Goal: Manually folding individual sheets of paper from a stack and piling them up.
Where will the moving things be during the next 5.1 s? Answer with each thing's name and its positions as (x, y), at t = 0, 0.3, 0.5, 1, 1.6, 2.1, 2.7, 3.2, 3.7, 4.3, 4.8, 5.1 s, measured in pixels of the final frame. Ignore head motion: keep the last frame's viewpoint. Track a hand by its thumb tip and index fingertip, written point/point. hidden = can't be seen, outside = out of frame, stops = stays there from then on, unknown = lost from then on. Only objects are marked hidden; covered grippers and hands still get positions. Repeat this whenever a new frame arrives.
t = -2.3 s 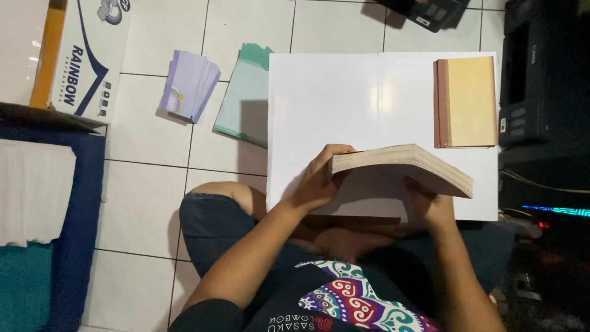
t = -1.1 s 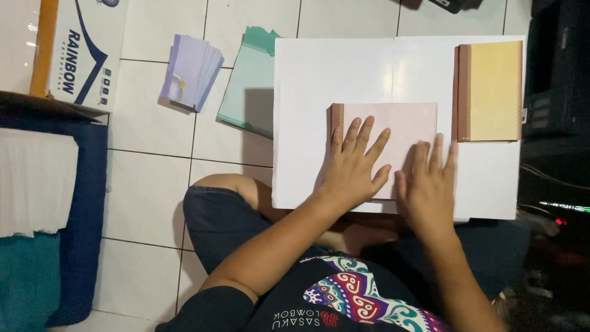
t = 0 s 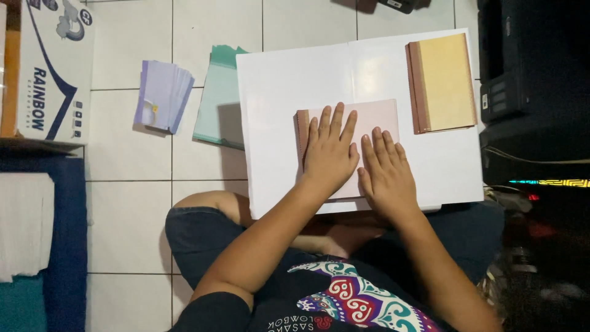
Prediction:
folded yellow and pink paper: (444, 83) (444, 83) (444, 83) (447, 75) (492, 132) (369, 141) (355, 150) stops
left hand: (354, 147)/(355, 114) (358, 147)/(355, 114) (358, 148)/(355, 114) (357, 148)/(353, 117) (297, 159)/(304, 143) (295, 165)/(304, 148) (311, 174)/(307, 154) (309, 170)/(306, 149) (310, 172)/(306, 150) (312, 172)/(307, 151) (312, 169)/(306, 151) (340, 128)/(347, 113)
right hand: (359, 168)/(364, 137) (408, 143)/(405, 131) (419, 125)/(461, 100) (454, 111)/(463, 101) (492, 179)/(505, 154) (398, 182)/(418, 153) (390, 186)/(409, 153) (389, 188)/(407, 154) (388, 187)/(405, 153) (379, 167)/(383, 145) (348, 162)/(349, 131) (347, 162)/(351, 130)

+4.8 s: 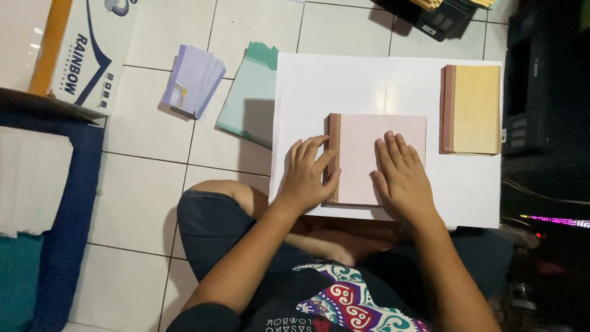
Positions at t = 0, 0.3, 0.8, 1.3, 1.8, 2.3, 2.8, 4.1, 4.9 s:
folded yellow and pink paper: (474, 109) (474, 109) (474, 109) (474, 109) (474, 109) (474, 109) (477, 104) (394, 160) (384, 160)
left hand: (338, 172)/(334, 153) (371, 136)/(381, 123) (376, 135)/(387, 125) (377, 135)/(387, 124) (381, 166)/(386, 142) (383, 166)/(387, 142) (377, 168)/(380, 142) (341, 173)/(334, 139) (349, 184)/(336, 147)
right hand: (373, 171)/(378, 141) (372, 170)/(380, 140) (367, 197)/(375, 160) (370, 210)/(373, 173) (390, 192)/(382, 172) (448, 140)/(491, 129) (459, 140)/(496, 124) (413, 194)/(412, 200) (415, 189)/(415, 187)

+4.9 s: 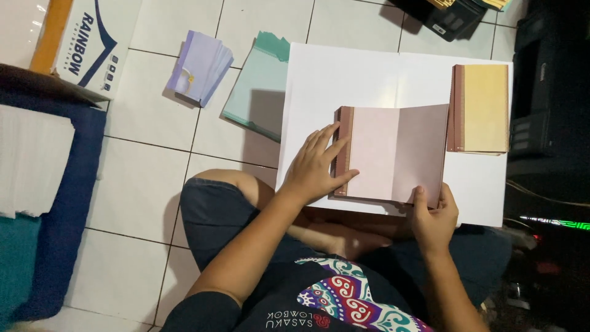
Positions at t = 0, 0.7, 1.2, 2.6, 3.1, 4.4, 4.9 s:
left hand: (359, 176)/(348, 139) (356, 173)/(348, 138) (354, 172)/(349, 138) (381, 130)/(389, 106) (387, 131)/(384, 105) (555, 293)/outside (375, 143)/(376, 117)
right hand: (423, 184)/(423, 182) (418, 183)/(418, 183) (416, 187)/(419, 185) (391, 171)/(397, 143) (392, 164)/(397, 137) stops

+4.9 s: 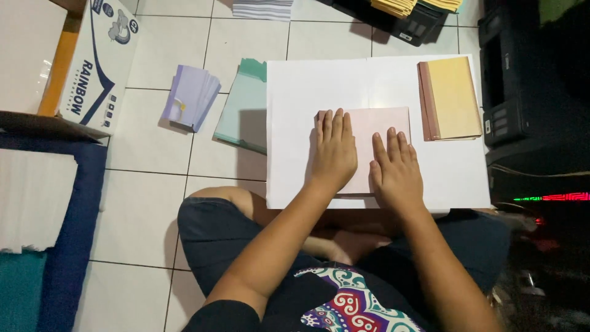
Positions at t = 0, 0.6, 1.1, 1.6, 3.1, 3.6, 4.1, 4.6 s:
folded yellow and pink paper: (452, 98) (452, 98) (452, 98) (447, 95) (372, 149) (368, 150) stops
left hand: (349, 141)/(346, 117) (343, 144)/(348, 118) (376, 152)/(362, 121) (374, 153)/(360, 119) (334, 166)/(326, 138) (335, 168)/(325, 138) stops
right hand: (372, 162)/(375, 136) (369, 149)/(372, 124) (432, 130)/(468, 106) (427, 129)/(464, 109) (408, 171)/(410, 162) (391, 174)/(402, 163) stops

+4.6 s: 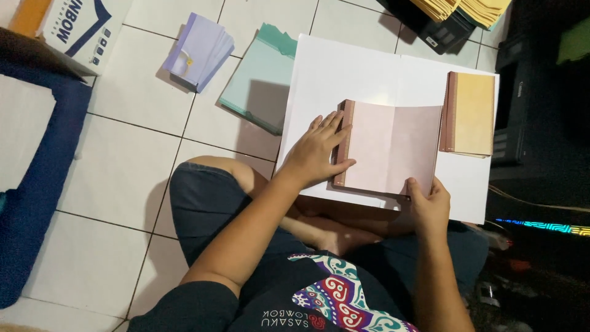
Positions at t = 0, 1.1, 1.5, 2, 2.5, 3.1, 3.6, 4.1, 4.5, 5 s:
left hand: (355, 163)/(353, 126) (352, 163)/(351, 127) (354, 162)/(352, 127) (354, 161)/(353, 123) (358, 144)/(357, 126) (383, 127)/(390, 107) (395, 129)/(403, 109) (402, 132)/(402, 109) stops
right hand: (409, 178)/(418, 172) (419, 186)/(428, 176) (418, 187)/(428, 179) (419, 183)/(438, 171) (397, 146)/(400, 121) (394, 130)/(396, 108) (391, 155)/(397, 131) (403, 131)/(413, 111) (403, 130)/(416, 110) (397, 159)/(412, 139)

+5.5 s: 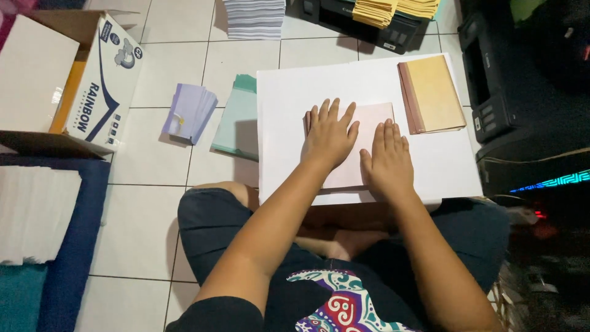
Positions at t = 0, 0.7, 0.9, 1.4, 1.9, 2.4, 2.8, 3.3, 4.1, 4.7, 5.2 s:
folded yellow and pink paper: (433, 93) (433, 93) (433, 93) (433, 93) (432, 90) (435, 93) (470, 89) (358, 142) stops
left hand: (358, 123)/(354, 108) (363, 135)/(356, 109) (362, 135)/(356, 109) (363, 133)/(356, 108) (362, 134)/(355, 110) (362, 133)/(354, 107) (351, 134)/(353, 122) (310, 150)/(306, 128) (318, 152)/(312, 131) stops
right hand: (363, 149)/(380, 128) (367, 145)/(381, 124) (367, 145)/(382, 124) (415, 122)/(444, 101) (416, 122)/(453, 105) (457, 111)/(452, 119) (490, 128)/(483, 134) (386, 167)/(408, 135) (392, 167)/(405, 147) (389, 166)/(401, 148) (352, 167)/(351, 144)

